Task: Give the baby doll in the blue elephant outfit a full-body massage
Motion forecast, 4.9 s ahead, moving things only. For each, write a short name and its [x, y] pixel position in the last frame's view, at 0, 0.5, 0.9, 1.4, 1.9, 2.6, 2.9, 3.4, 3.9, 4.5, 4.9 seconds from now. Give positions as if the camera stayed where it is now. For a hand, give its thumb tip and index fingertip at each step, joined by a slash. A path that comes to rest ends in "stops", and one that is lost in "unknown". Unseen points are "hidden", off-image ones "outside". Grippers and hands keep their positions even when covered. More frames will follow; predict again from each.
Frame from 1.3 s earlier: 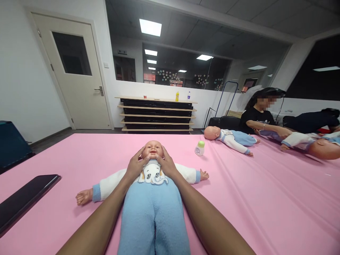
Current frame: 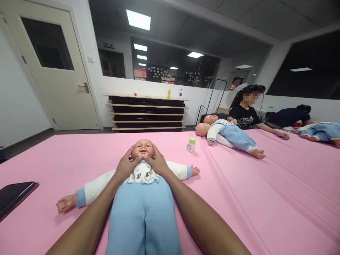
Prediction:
left hand: [141, 155]/[135, 145] [138, 152]/[136, 145] [136, 151]/[135, 145] [137, 152]/[136, 145] [136, 151]/[135, 146] [135, 151]/[135, 146] [137, 152]/[135, 146] [139, 153]/[136, 146] stops

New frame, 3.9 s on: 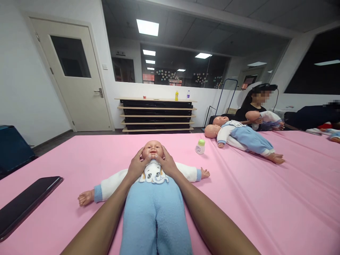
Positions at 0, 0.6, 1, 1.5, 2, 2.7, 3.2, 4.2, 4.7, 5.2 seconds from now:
left hand: [149, 154]/[146, 147] [151, 155]/[146, 147] [150, 155]/[146, 146] [147, 152]/[146, 147] [149, 154]/[146, 146] [149, 154]/[146, 147] [140, 151]/[138, 147] [198, 139]/[201, 140] [199, 163]/[202, 152] [198, 214]/[193, 179]
right hand: [157, 155]/[162, 144] [156, 155]/[162, 144] [156, 155]/[162, 144] [159, 153]/[161, 144] [157, 155]/[161, 144] [158, 154]/[162, 144] [161, 153]/[164, 146] [203, 151]/[199, 140] [188, 162]/[192, 149] [166, 207]/[174, 174]

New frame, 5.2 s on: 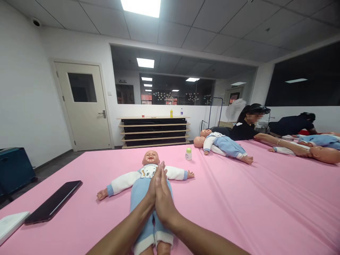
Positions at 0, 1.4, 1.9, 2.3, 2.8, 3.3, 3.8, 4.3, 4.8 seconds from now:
left hand: [173, 180]/[174, 167] [151, 176]/[153, 167] [148, 184]/[150, 178] [150, 175]/[145, 169] [151, 173]/[146, 167] [150, 173]/[146, 167] [151, 174]/[151, 165] [152, 176]/[153, 166] [152, 175]/[154, 167]
right hand: [157, 178]/[163, 165] [148, 177]/[148, 164] [151, 177]/[153, 166] [149, 178]/[152, 165] [151, 178]/[152, 166] [151, 177]/[152, 166] [146, 180]/[144, 166] [150, 180]/[151, 167] [153, 177]/[153, 166]

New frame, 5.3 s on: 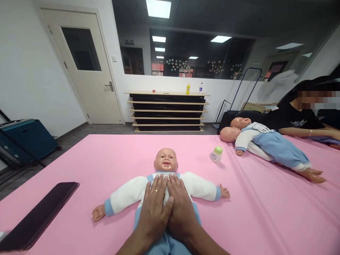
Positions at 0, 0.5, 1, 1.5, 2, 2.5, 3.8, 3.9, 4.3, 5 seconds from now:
left hand: [169, 199]/[168, 179] [163, 197]/[161, 178] [161, 200]/[163, 185] [168, 199]/[175, 185] [159, 193]/[163, 179] [159, 195]/[162, 180] [159, 195]/[159, 179] [159, 196]/[159, 180] [162, 205]/[169, 194] [162, 199]/[163, 180]
right hand: [167, 199]/[166, 179] [166, 205]/[159, 185] [167, 198]/[174, 178] [173, 203]/[167, 189] [164, 208]/[156, 205] [162, 203]/[159, 182] [164, 203]/[161, 186] [164, 203]/[163, 183] [168, 198]/[174, 178] [166, 205]/[159, 190]

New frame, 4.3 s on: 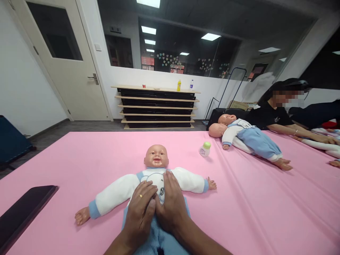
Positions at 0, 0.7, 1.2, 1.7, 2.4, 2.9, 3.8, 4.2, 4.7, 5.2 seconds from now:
left hand: [152, 201]/[158, 190] [152, 195]/[153, 177] [152, 195]/[152, 178] [152, 195]/[153, 178] [153, 192]/[155, 178] [153, 193]/[154, 178] [153, 192]/[154, 177] [153, 191]/[153, 176] [153, 191]/[155, 177] [151, 195]/[161, 188]
right hand: [158, 193]/[164, 174] [155, 201]/[149, 187] [158, 193]/[159, 175] [157, 201]/[149, 194] [158, 193]/[157, 174] [158, 192]/[159, 174] [157, 193]/[158, 173] [156, 193]/[158, 174] [157, 193]/[159, 173] [155, 197]/[158, 174]

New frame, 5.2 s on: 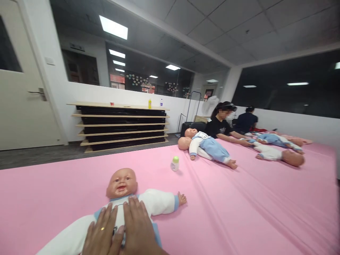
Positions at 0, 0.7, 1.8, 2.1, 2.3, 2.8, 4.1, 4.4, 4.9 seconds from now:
left hand: [116, 235]/[127, 221] [115, 237]/[115, 211] [123, 234]/[128, 207] [122, 236]/[123, 209] [117, 242]/[120, 214] [122, 237]/[125, 211] [124, 235]/[126, 211] [123, 235]/[126, 211] [120, 234]/[123, 211]
right hand: [120, 236]/[125, 203] [121, 240]/[117, 211] [113, 246]/[110, 213] [120, 237]/[122, 206] [119, 235]/[131, 201] [125, 230]/[131, 200] [125, 229]/[129, 202] [124, 230]/[129, 202] [124, 232]/[124, 205]

